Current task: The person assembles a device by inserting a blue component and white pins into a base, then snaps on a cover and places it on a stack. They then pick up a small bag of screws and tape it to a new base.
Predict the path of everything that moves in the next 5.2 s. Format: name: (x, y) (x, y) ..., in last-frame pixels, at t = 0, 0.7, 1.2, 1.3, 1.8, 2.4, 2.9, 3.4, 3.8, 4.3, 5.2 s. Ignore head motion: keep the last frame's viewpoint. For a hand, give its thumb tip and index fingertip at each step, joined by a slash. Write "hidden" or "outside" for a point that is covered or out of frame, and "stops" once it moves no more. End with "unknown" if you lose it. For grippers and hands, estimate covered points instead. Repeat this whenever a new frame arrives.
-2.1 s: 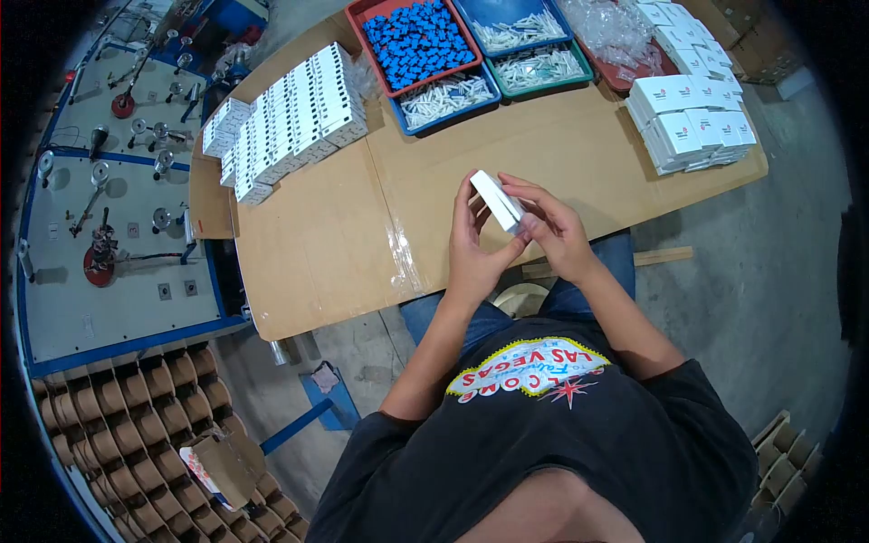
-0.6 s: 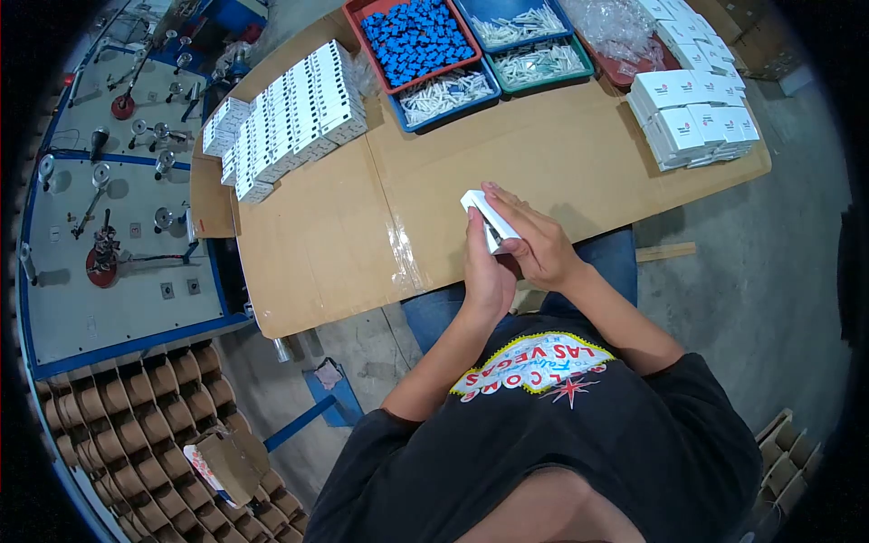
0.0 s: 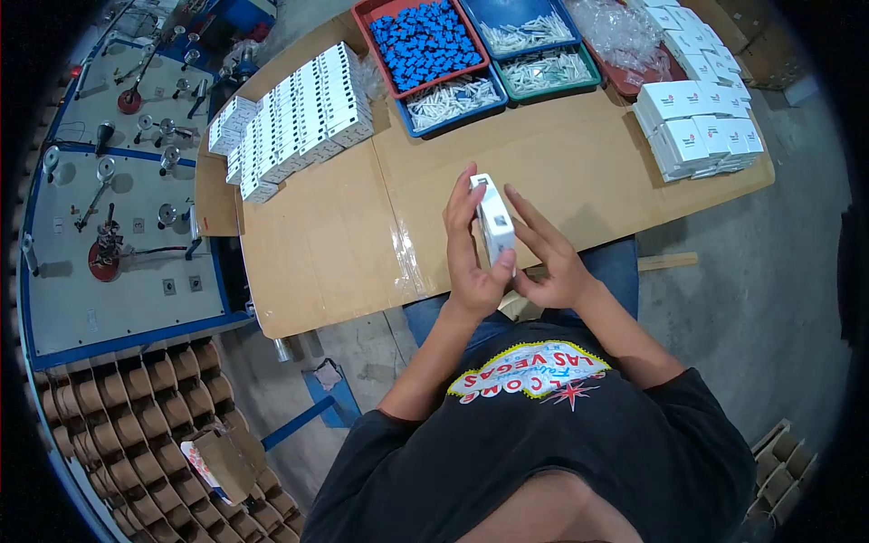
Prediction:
white square device base: (492, 221) (492, 219) (487, 220) (488, 225) (487, 219) (490, 222) (491, 222) (521, 232) (505, 227) (489, 219) (493, 219)
white square cover plate: (501, 214) (502, 215) (498, 215) (501, 212) (500, 210) (499, 204) (500, 203) (529, 227) (522, 225) (501, 217) (502, 215)
left hand: (510, 246)/(477, 180) (480, 210)/(504, 208) (482, 215)/(506, 210) (481, 217)/(503, 212) (492, 219)/(476, 192) (505, 225)/(488, 198) (505, 224)/(484, 195) (532, 255)/(497, 184) (477, 211)/(523, 226) (483, 221)/(500, 206) (492, 215)/(501, 201)
right hand: (509, 277)/(501, 215) (504, 255)/(503, 208) (512, 251)/(492, 191) (519, 245)/(494, 192) (513, 238)/(502, 191) (523, 221)/(506, 195) (525, 221)/(503, 196) (535, 211)/(516, 186) (522, 258)/(514, 179) (509, 242)/(499, 204) (518, 234)/(503, 207)

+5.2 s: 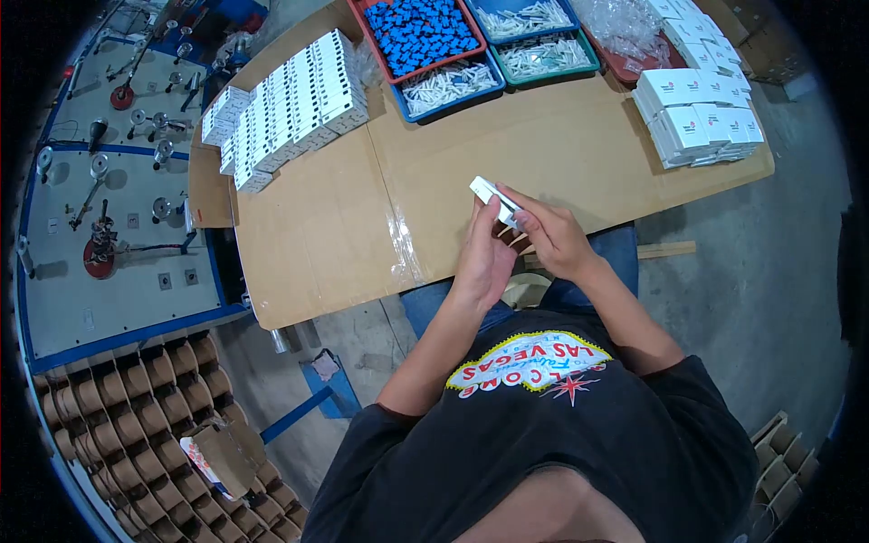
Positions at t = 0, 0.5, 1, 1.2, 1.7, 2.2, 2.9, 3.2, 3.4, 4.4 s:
white square device base: (492, 202) (504, 214) (504, 204) (517, 196) (500, 208) (500, 211) (507, 196) (503, 201) (501, 199) (470, 200)
white square cover plate: (501, 198) (508, 205) (514, 200) (525, 192) (509, 206) (511, 203) (518, 191) (518, 186) (516, 186) (490, 193)
left hand: (490, 198)/(500, 185) (488, 196)/(504, 197) (509, 208)/(492, 187) (542, 233)/(473, 164) (485, 189)/(520, 185) (485, 190)/(516, 183) (533, 239)/(481, 162) (535, 236)/(478, 168) (532, 236)/(479, 168) (461, 192)/(493, 182)
right hand: (518, 217)/(502, 191) (516, 209)/(504, 195) (534, 187)/(515, 181) (524, 204)/(516, 166) (512, 229)/(506, 179) (519, 224)/(504, 179) (529, 214)/(512, 179) (533, 204)/(515, 177) (529, 205)/(513, 178) (507, 227)/(498, 192)

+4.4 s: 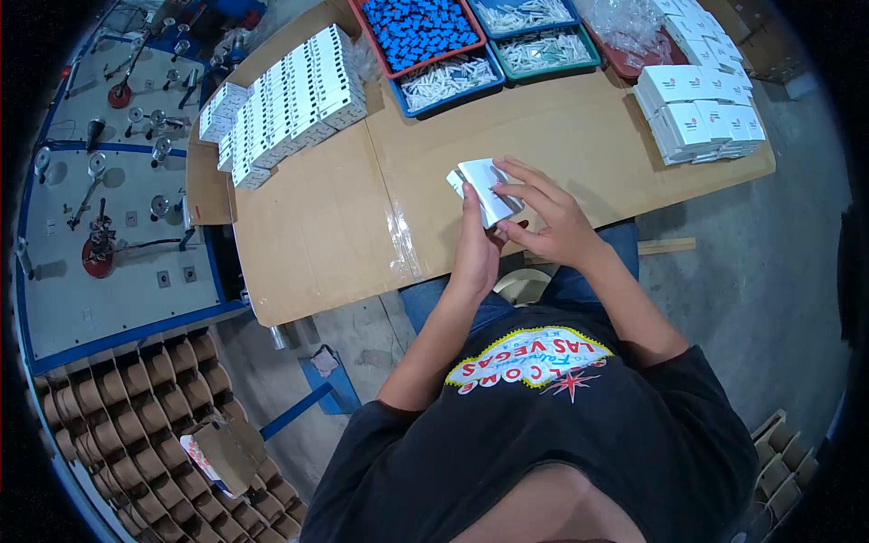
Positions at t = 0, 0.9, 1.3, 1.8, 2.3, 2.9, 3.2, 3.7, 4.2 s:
white square device base: (470, 195) (482, 207) (486, 211) (493, 212) (493, 195) (497, 199) (494, 201) (468, 199) (473, 213)
white square cover plate: (490, 189) (488, 200) (491, 203) (500, 205) (505, 188) (510, 181) (506, 182) (537, 193) (528, 176)
left hand: (461, 188)/(493, 177) (466, 194)/(496, 187) (470, 196)/(504, 196) (473, 190)/(504, 198) (528, 221)/(468, 167) (527, 227)/(472, 171) (523, 223)/(469, 172) (499, 210)/(444, 187) (497, 236)/(441, 205)
right hand: (508, 223)/(498, 187) (503, 220)/(495, 190) (506, 217)/(495, 195) (514, 201)/(494, 195) (519, 198)/(506, 168) (523, 200)/(505, 170) (524, 198)/(502, 172) (535, 188)/(536, 176) (533, 185)/(528, 160)

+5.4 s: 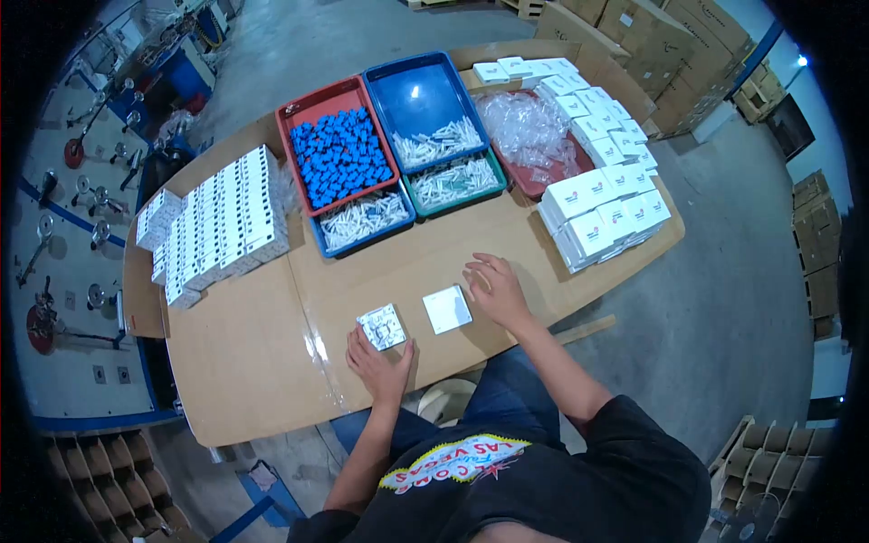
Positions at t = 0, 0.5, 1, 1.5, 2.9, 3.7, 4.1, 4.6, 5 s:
small clear plastic bag: hidden hidden hidden (530, 85) (444, 348) (415, 331) (401, 330) (407, 331) (418, 338)
left hand: (409, 344)/(358, 326) (407, 342)/(357, 322) (406, 340)/(360, 320) (410, 342)/(363, 323) (434, 335)/(432, 334) (399, 329)/(405, 325) (381, 326)/(394, 325) (392, 336)/(390, 329) (414, 363)/(407, 358)
right hand: (473, 282)/(472, 269) (530, 91)/(536, 95) (510, 81)/(520, 94) (537, 81)/(533, 81) (448, 337)/(445, 320) (438, 324)/(432, 325) (423, 346)/(421, 350) (430, 345)/(431, 346) (437, 341)/(439, 342)

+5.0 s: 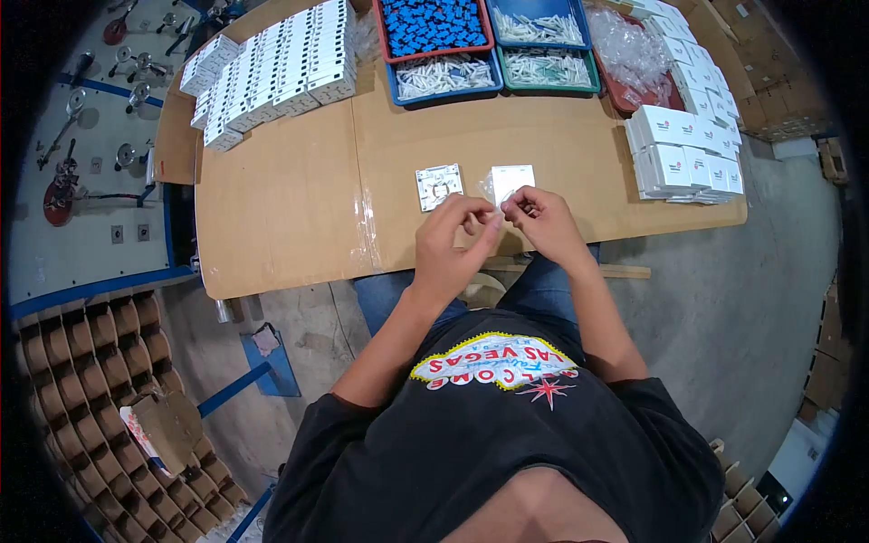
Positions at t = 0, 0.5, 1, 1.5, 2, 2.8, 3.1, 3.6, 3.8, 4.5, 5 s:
small clear plastic bag: (492, 194) (503, 212) (508, 217) (491, 194) (482, 194) (470, 193) (467, 196) (467, 198) (467, 199) (471, 201) (492, 211)
left hand: (487, 215)/(481, 207) (494, 219)/(495, 214) (499, 224)/(499, 219) (495, 216)/(488, 216) (484, 205)/(489, 206) (472, 200)/(465, 210) (464, 199)/(453, 206) (473, 201)/(473, 194) (475, 202)/(473, 195) (458, 196)/(469, 194) (494, 234)/(491, 192)
right hand: (507, 208)/(507, 211) (503, 225)/(498, 228) (509, 230)/(505, 232) (507, 202)/(512, 193) (504, 210)/(503, 196) (494, 204)/(498, 197) (490, 208)/(481, 198) (494, 209)/(483, 202) (492, 208)/(481, 206) (497, 205)/(488, 207) (498, 210)/(500, 207)

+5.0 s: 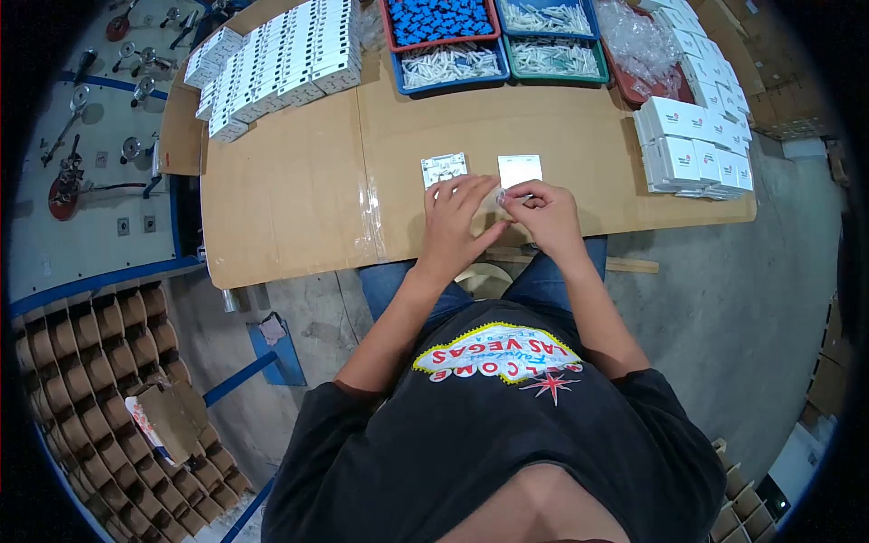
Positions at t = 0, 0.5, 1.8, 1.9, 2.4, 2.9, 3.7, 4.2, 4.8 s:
small clear plastic bag: (497, 201) (490, 206) (409, 186) stops
left hand: (499, 224)/(496, 181) (496, 217)/(494, 192) (420, 182)/(411, 174) (419, 182)/(410, 174) (426, 181)/(412, 174) (431, 183)/(411, 170) stops
right hand: (504, 199)/(505, 196) (502, 203)/(505, 202) (560, 84)/(560, 80) (559, 73)/(558, 68) (550, 62)/(553, 64) (500, 125)/(498, 122) (455, 159)/(454, 157) (569, 32)/(569, 30) (558, 19)/(562, 22)

